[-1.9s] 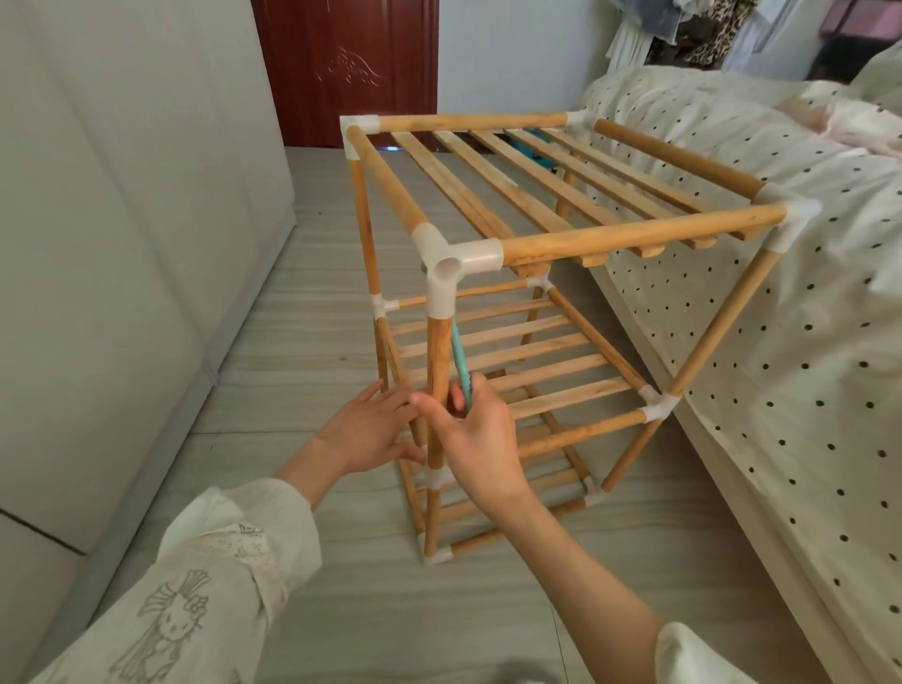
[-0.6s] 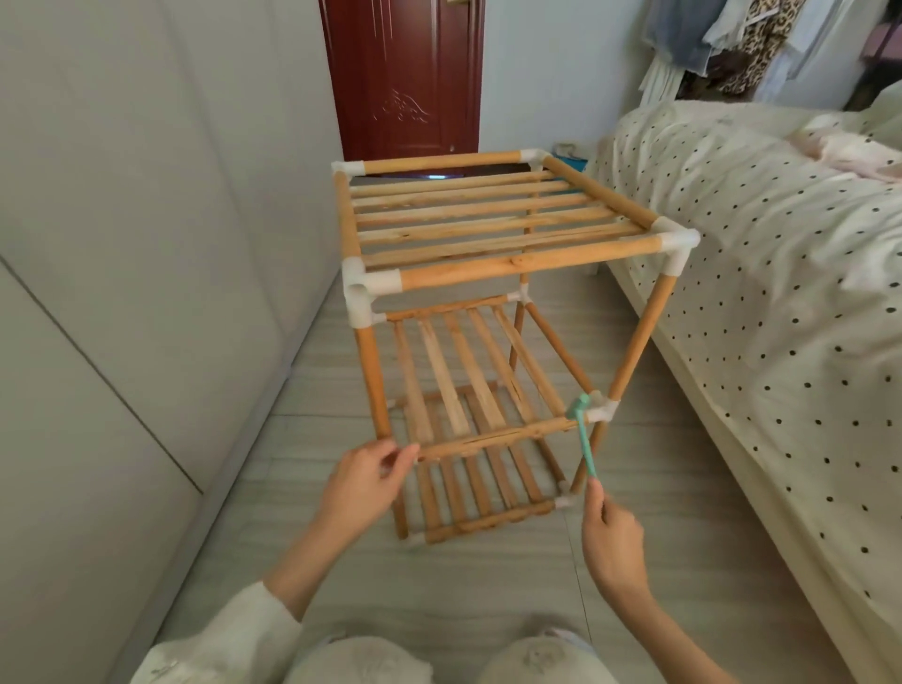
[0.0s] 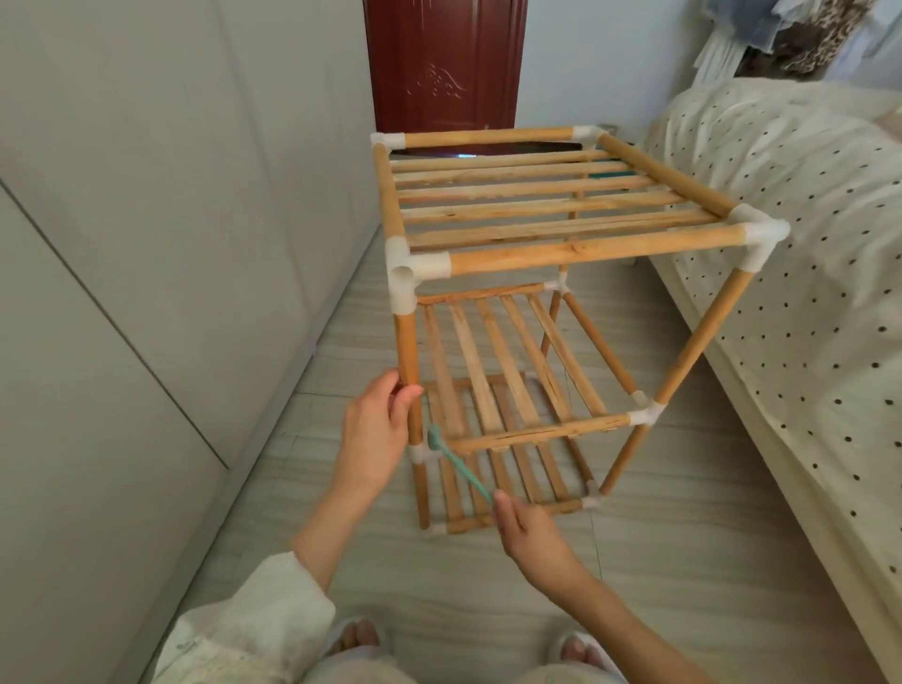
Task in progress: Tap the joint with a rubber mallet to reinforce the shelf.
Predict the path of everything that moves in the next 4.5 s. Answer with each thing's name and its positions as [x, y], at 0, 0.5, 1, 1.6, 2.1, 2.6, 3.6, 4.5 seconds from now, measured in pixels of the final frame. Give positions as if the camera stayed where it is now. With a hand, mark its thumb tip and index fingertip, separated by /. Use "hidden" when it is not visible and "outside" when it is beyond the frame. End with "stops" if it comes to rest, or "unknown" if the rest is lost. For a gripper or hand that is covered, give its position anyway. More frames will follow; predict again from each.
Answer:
wooden slatted shelf rack: [519, 338] [516, 340] [517, 337] [521, 338] [507, 324] [466, 309] [486, 377] [494, 381]
small teal mallet: [459, 467] [513, 413] [479, 442] [663, 341] [637, 283] [513, 264] [409, 472] [594, 384]
left hand: [412, 385]/[412, 394] [414, 385]/[412, 399] [413, 385]/[416, 395] [413, 374]/[411, 385] [382, 374]/[390, 383] [347, 398]/[355, 403] [334, 422]/[334, 399] [444, 424]/[441, 395]
right hand: [492, 491]/[500, 535] [509, 470]/[497, 507] [489, 481]/[483, 517] [654, 383]/[649, 391] [634, 326]/[629, 346] [550, 292]/[566, 298] [471, 480]/[481, 466] [584, 436]/[578, 464]

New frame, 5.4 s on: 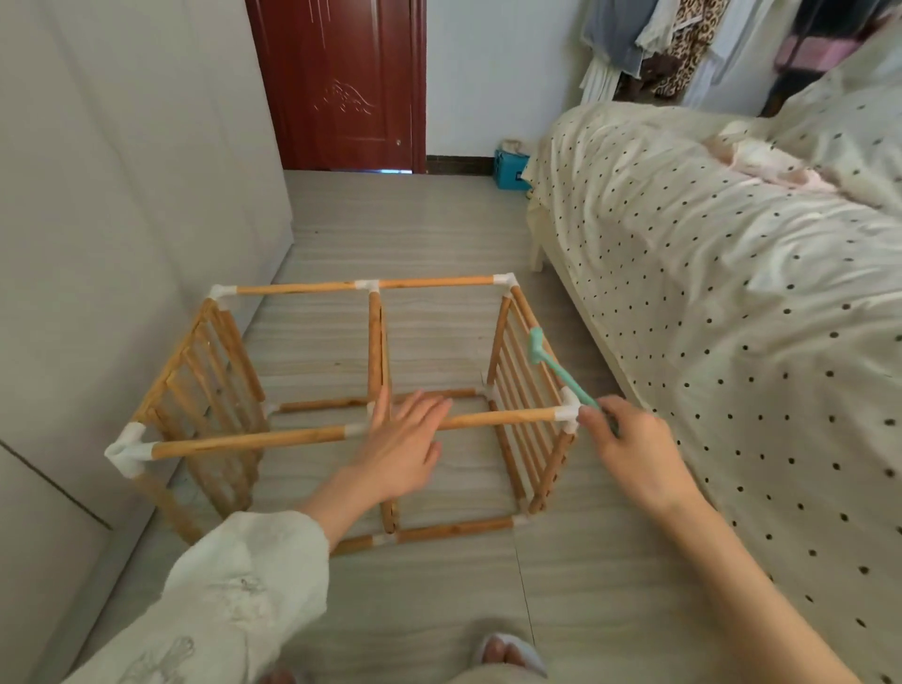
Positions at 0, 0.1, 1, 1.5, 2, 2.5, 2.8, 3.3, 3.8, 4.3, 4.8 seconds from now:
wooden slatted shelf rack: [374, 402] [380, 400] [377, 417] [366, 413] [376, 381] [383, 393] [369, 397] [363, 403] [364, 401] stops
small teal mallet: [558, 369] [647, 310] [628, 422] [502, 425] [559, 370] [564, 424] [613, 332] [536, 426] [555, 361] [524, 448] [561, 435]
left hand: [441, 433]/[448, 389] [452, 450]/[463, 398] [434, 466]/[451, 422] [407, 439]/[416, 463] [468, 399]/[455, 417] [376, 456]/[362, 443] [337, 450]/[335, 438] [342, 455]/[335, 451] [328, 446]/[332, 452] [328, 459]/[324, 446] [467, 455]/[457, 424]
right hand: [580, 401]/[581, 420] [651, 379]/[645, 400] [632, 469]/[635, 501] [528, 460]/[527, 457] [553, 410]/[538, 433] [588, 458]/[575, 475] [626, 403]/[609, 414] [553, 459]/[549, 485] [571, 424]/[560, 464] [543, 481]/[547, 530] [575, 476]/[569, 515]

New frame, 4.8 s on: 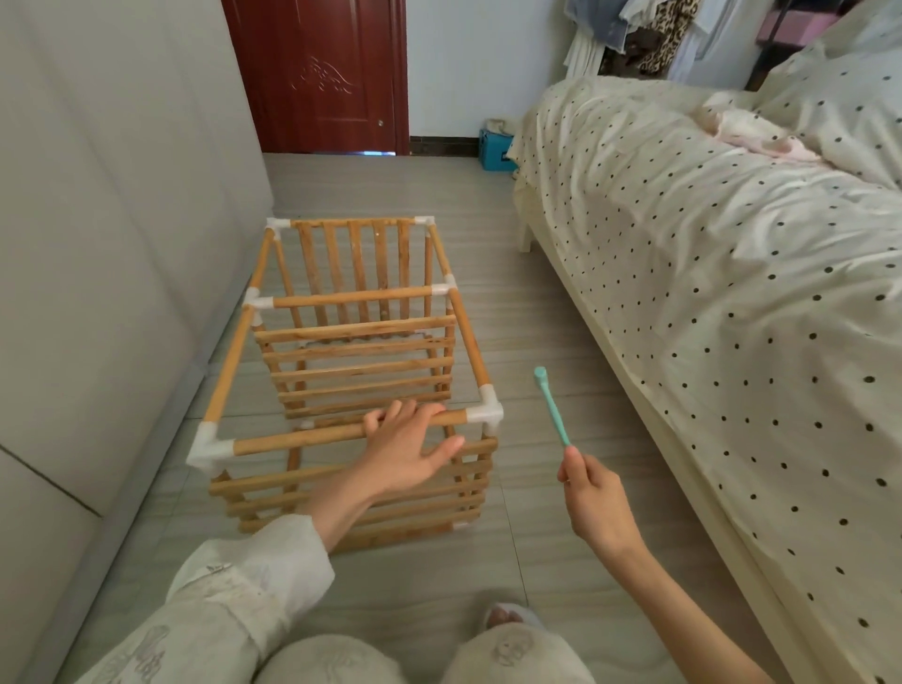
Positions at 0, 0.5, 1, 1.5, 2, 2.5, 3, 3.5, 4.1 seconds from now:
wooden slatted shelf rack: [355, 374] [354, 382] [348, 371] [348, 366] [355, 360] [405, 339] [370, 345] [366, 353] [369, 357]
small teal mallet: [551, 406] [528, 389] [474, 291] [468, 296] [459, 347] [498, 340] [450, 351] [548, 306] [538, 416]
left hand: [458, 429]/[448, 400] [294, 412]/[282, 451] [371, 422]/[356, 425] [372, 424]/[357, 428] [393, 414]/[380, 421] [362, 278]/[360, 290] [260, 368]/[264, 387] [372, 409]/[377, 402] [375, 409]/[379, 412]
right hand: [565, 445]/[560, 483] [551, 423]/[532, 461] [472, 333]/[467, 358] [481, 330]/[473, 352] [479, 378]/[475, 415] [512, 369]/[504, 402] [471, 376]/[464, 398] [567, 338]/[568, 378] [547, 450]/[552, 480]

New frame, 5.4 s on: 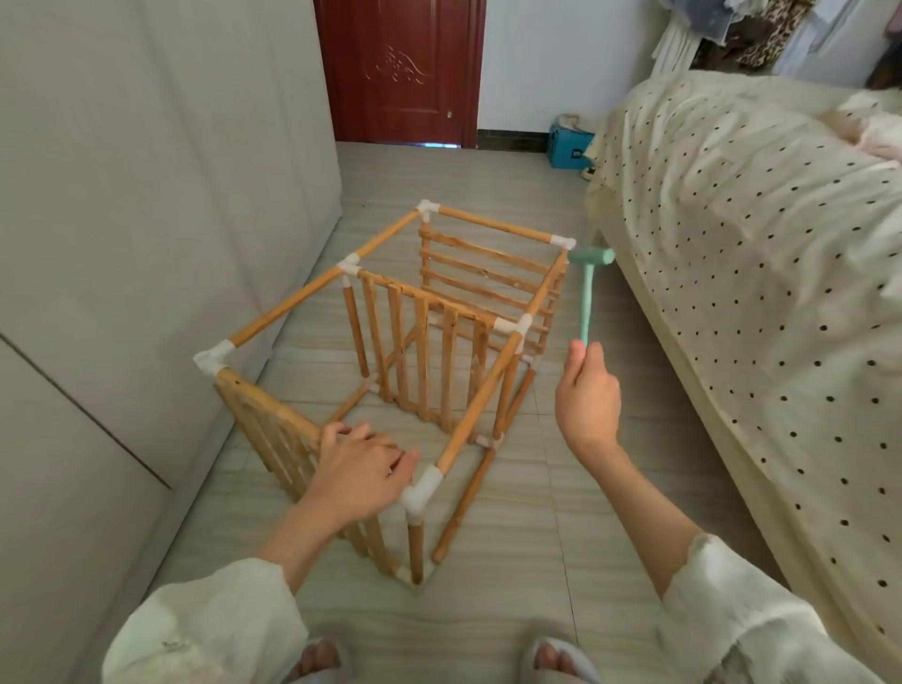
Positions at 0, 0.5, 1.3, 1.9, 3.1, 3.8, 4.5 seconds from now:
wooden slatted shelf rack: [416, 367] [415, 363] [421, 369] [426, 346] [382, 371] [387, 369] [378, 367]
small teal mallet: [588, 293] [563, 274] [548, 383] [534, 359] [361, 475] [423, 406] [556, 408]
left hand: [420, 441]/[407, 470] [415, 441]/[407, 469] [473, 479]/[447, 474] [368, 372]/[363, 392] [362, 486]/[362, 469] [345, 479]/[351, 463] [397, 472]/[408, 400]
right hand: [571, 342]/[561, 365] [567, 317]/[561, 340] [564, 418]/[560, 456] [559, 394]/[556, 433] [397, 479]/[410, 492] [454, 450]/[466, 476] [571, 445]/[570, 476]

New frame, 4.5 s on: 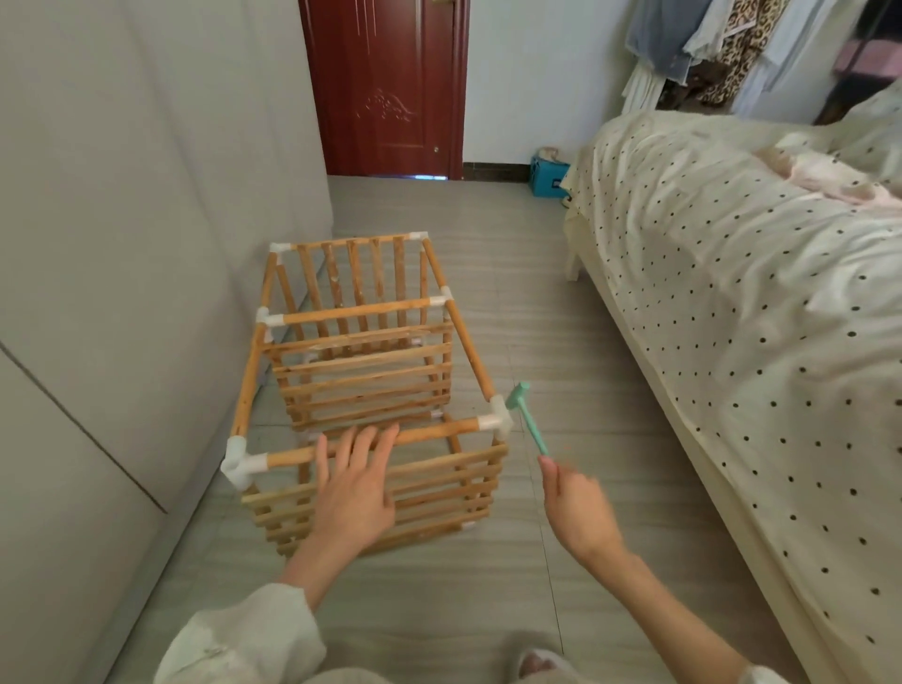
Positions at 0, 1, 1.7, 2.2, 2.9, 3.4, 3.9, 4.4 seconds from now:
wooden slatted shelf rack: [366, 384] [350, 392] [349, 397] [348, 405] [352, 402] [352, 394] [353, 383] [349, 393]
small teal mallet: [528, 417] [473, 372] [444, 389] [442, 399] [514, 398] [500, 354] [460, 347] [463, 353]
left hand: [385, 481]/[394, 413] [416, 442]/[394, 466] [473, 474]/[430, 470] [467, 500]/[431, 470] [464, 407]/[449, 374] [430, 347]/[422, 313] [435, 318]/[439, 338] [438, 331]/[446, 336]
right hand: [542, 451]/[543, 480] [460, 389]/[458, 415] [439, 418]/[441, 441] [454, 422]/[449, 453] [521, 429]/[514, 447] [489, 369]/[481, 382] [448, 359]/[439, 381] [449, 369]/[442, 391]

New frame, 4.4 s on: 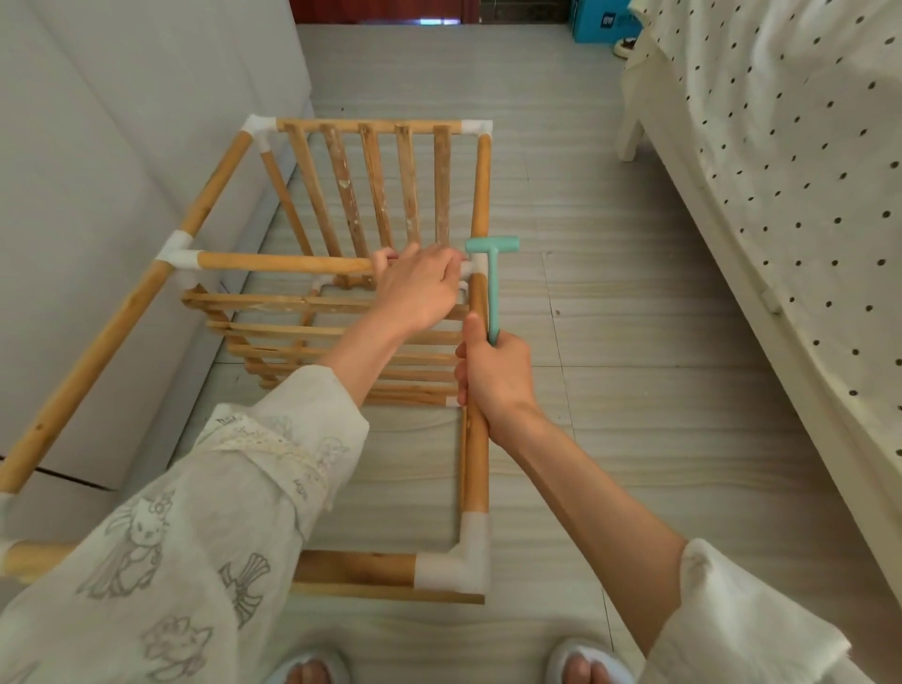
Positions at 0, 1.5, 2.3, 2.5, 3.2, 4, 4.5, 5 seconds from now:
wooden slatted shelf rack: [317, 353] [311, 366] [307, 346] [263, 331] [344, 159] [465, 294] [472, 328] [474, 329]
small teal mallet: [493, 286] [527, 404] [532, 457] [556, 378] outside outside hidden hidden
left hand: [451, 247]/[464, 255] [450, 449]/[431, 468] [383, 399]/[354, 374] [355, 237]/[308, 215] [533, 138]/outside [332, 123]/outside [418, 204]/outside [409, 216]/outside
right hand: [471, 312]/[460, 349] [506, 421]/[472, 429] [508, 420]/[464, 434] [520, 316]/[458, 330] outside outside/[872, 206] unknown

